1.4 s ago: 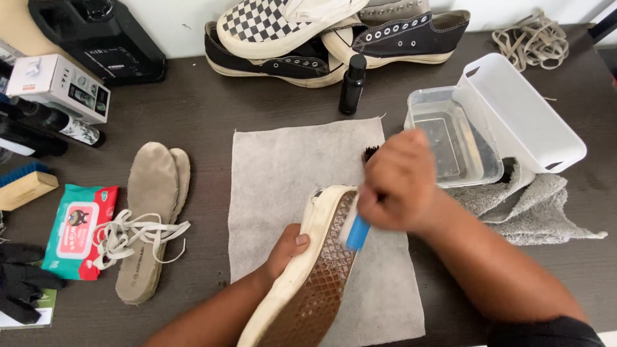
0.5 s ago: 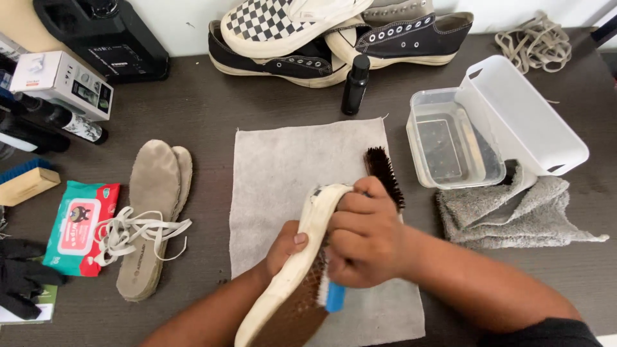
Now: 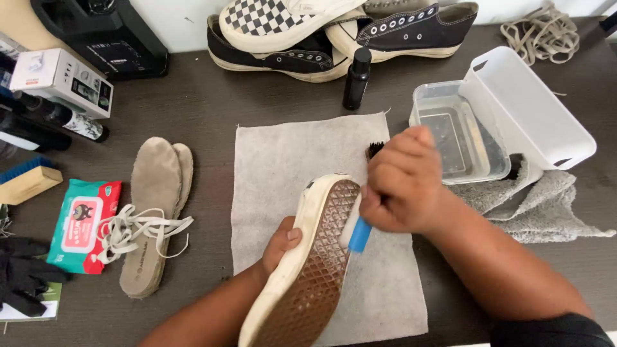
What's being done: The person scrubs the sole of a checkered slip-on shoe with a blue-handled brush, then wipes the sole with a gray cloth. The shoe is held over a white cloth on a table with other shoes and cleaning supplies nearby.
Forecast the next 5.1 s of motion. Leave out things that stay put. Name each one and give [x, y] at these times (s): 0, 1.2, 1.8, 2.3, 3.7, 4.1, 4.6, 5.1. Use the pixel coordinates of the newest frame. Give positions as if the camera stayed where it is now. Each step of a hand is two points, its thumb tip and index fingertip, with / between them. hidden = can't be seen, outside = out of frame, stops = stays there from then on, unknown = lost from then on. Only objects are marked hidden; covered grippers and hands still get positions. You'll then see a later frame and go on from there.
checkered slip-on shoe with brown sole: [304, 265] [290, 263] [302, 267] [299, 274] [290, 251] [285, 243] stops
blue and red handled brush: [361, 224] [348, 257] [377, 204] [340, 268] [377, 191] [371, 155] [349, 169] [355, 188]
left hand: [305, 222]/[313, 241] [294, 224]/[296, 240] [313, 226]/[311, 254] [325, 229]/[322, 250] [296, 202]/[333, 211] [276, 194]/[322, 196] [275, 177]/[323, 199] [269, 197]/[320, 200]
right hand: [366, 193]/[376, 204] [354, 205]/[369, 214] [378, 173]/[394, 185] [351, 220]/[365, 225] [382, 153]/[406, 170] [389, 165]/[391, 159] [350, 197]/[351, 198] [390, 224]/[401, 215]

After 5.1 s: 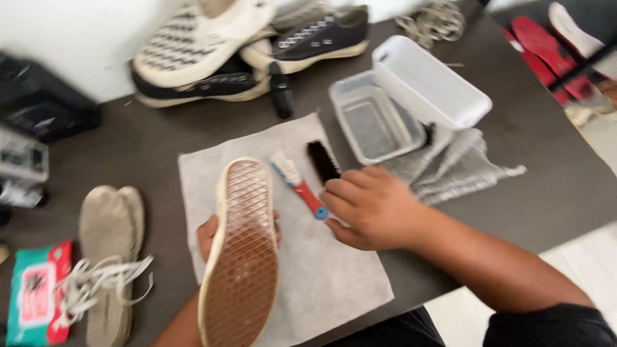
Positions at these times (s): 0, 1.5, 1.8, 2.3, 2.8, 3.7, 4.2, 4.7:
checkered slip-on shoe with brown sole: [241, 255] [253, 259] [246, 274] [250, 278] [267, 288] [277, 279] [272, 273] [253, 267]
gray fluffy cloth: [451, 168] [445, 201] [447, 199] [439, 205] [307, 197] [277, 230] [290, 239] [315, 269]
left hand: [218, 218]/[269, 209] [226, 219]/[276, 205] [232, 215]/[290, 216] [234, 237]/[282, 222] [262, 244]/[283, 231] [261, 237]/[270, 248] [251, 253]/[265, 233] [250, 238]/[266, 211]
right hand: [326, 213]/[334, 202] [418, 213]/[437, 204] [417, 224]/[408, 188] [434, 208]/[414, 188] [304, 213]/[271, 214] [290, 238]/[272, 197] [290, 237]/[283, 206] [303, 256]/[307, 244]

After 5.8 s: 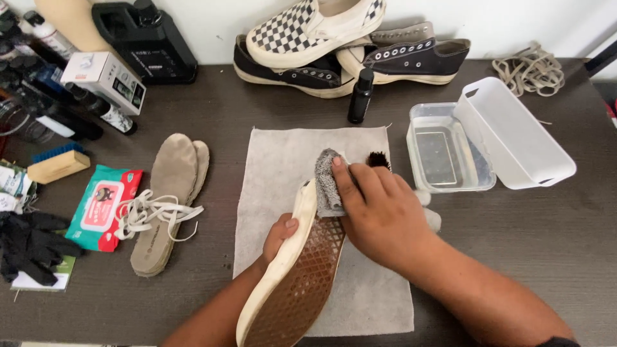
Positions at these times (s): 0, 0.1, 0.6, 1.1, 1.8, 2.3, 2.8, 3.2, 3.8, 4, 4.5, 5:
checkered slip-on shoe with brown sole: [297, 265] [299, 267] [294, 253] [295, 253] [298, 265] [294, 248] [289, 255] [295, 245] [289, 253] [292, 251] [286, 253] [293, 253]
gray fluffy cloth: [347, 188] [340, 196] [315, 244] [385, 214] [384, 209] [332, 236] [382, 197] [330, 225] [382, 206] [331, 230] [396, 177] [343, 216]
left hand: [298, 220]/[299, 239] [300, 216]/[302, 232] [298, 211]/[302, 221] [295, 210]/[307, 210] [305, 213]/[317, 222] [287, 228]/[303, 222] [281, 218]/[277, 232] [280, 229]/[297, 212] [279, 231]/[305, 204] [280, 236]/[294, 231] [276, 222]/[300, 216] [279, 241]/[301, 206]
right hand: [354, 201]/[337, 163] [343, 206]/[329, 175] [316, 261]/[298, 230] [389, 222]/[370, 197] [326, 233]/[317, 225] [324, 245]/[319, 223] [328, 224]/[320, 227] [331, 236]/[319, 212] [339, 225]/[323, 217] [332, 232]/[315, 208] [343, 209]/[329, 208] [329, 223]/[325, 202]

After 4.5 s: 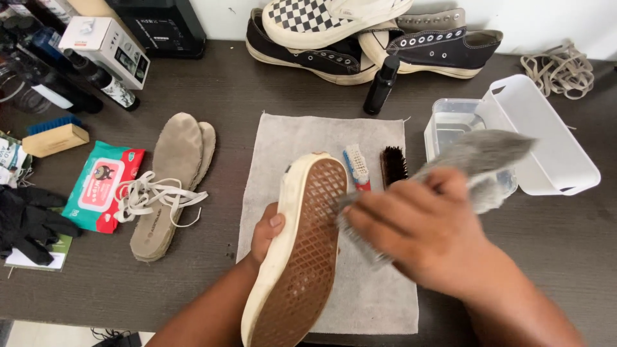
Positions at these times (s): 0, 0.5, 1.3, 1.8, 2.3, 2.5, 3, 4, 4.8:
checkered slip-on shoe with brown sole: [295, 251] [304, 252] [298, 251] [309, 259] [294, 260] [309, 260] [304, 255] [308, 263] [257, 279]
gray fluffy cloth: [429, 183] [363, 219] [372, 211] [358, 216] [438, 176] [395, 203] [400, 199] [367, 219] [365, 218]
left hand: [286, 217]/[312, 212] [291, 239]/[314, 203] [287, 226]/[323, 206] [301, 240]/[326, 207] [289, 231]/[331, 197] [305, 247]/[335, 215] [292, 242]/[315, 214] [314, 260]/[323, 240] [306, 221]/[311, 234]
right hand: [366, 213]/[351, 210] [347, 225]/[345, 203] [359, 220]/[352, 195] [363, 221]/[350, 196] [378, 196]/[359, 197] [377, 212]/[354, 194] [382, 195]/[393, 164] [367, 231]/[346, 202] [327, 247]/[317, 244]

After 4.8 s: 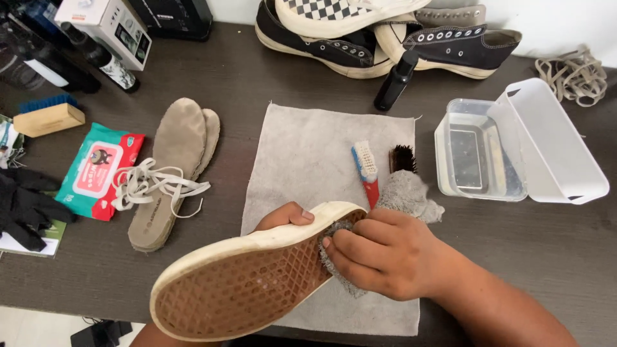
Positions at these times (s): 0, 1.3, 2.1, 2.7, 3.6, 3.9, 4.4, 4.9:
checkered slip-on shoe with brown sole: [258, 275] [280, 236] [283, 245] [289, 248] [278, 254] [298, 266] [292, 250] [281, 238]
gray fluffy cloth: [381, 222] [317, 304] [326, 280] [373, 245] [411, 226] [394, 220] [395, 226] [351, 233]
left hand: [310, 218]/[315, 231] [274, 200]/[259, 216] [301, 203]/[309, 211] [297, 197]/[309, 211] [288, 185]/[338, 207] [309, 205]/[318, 232] [298, 188]/[327, 200] [270, 181]/[310, 178]
right hand: [340, 250]/[330, 246] [313, 308]/[299, 279] [307, 306]/[287, 289] [371, 240]/[358, 207] [369, 233]/[361, 213] [358, 227]/[332, 218] [353, 248]/[327, 248] [340, 243]/[340, 208]

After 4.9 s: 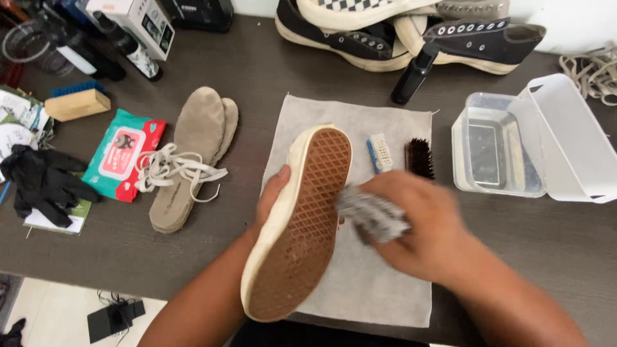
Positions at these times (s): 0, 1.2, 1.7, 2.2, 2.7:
checkered slip-on shoe with brown sole: [298, 224] [300, 222] [298, 217] [299, 200] [320, 201]
gray fluffy cloth: [373, 214] [569, 253] [536, 248] [555, 253] [555, 253]
left hand: [289, 167]/[327, 166] [280, 176]/[333, 173] [279, 183]/[302, 176] [284, 212]/[320, 168] [273, 226]/[307, 178]
right hand: [359, 227]/[361, 192] [500, 247]/[480, 239] [465, 271]/[468, 230] [373, 320]/[392, 215] [392, 266]/[394, 170]

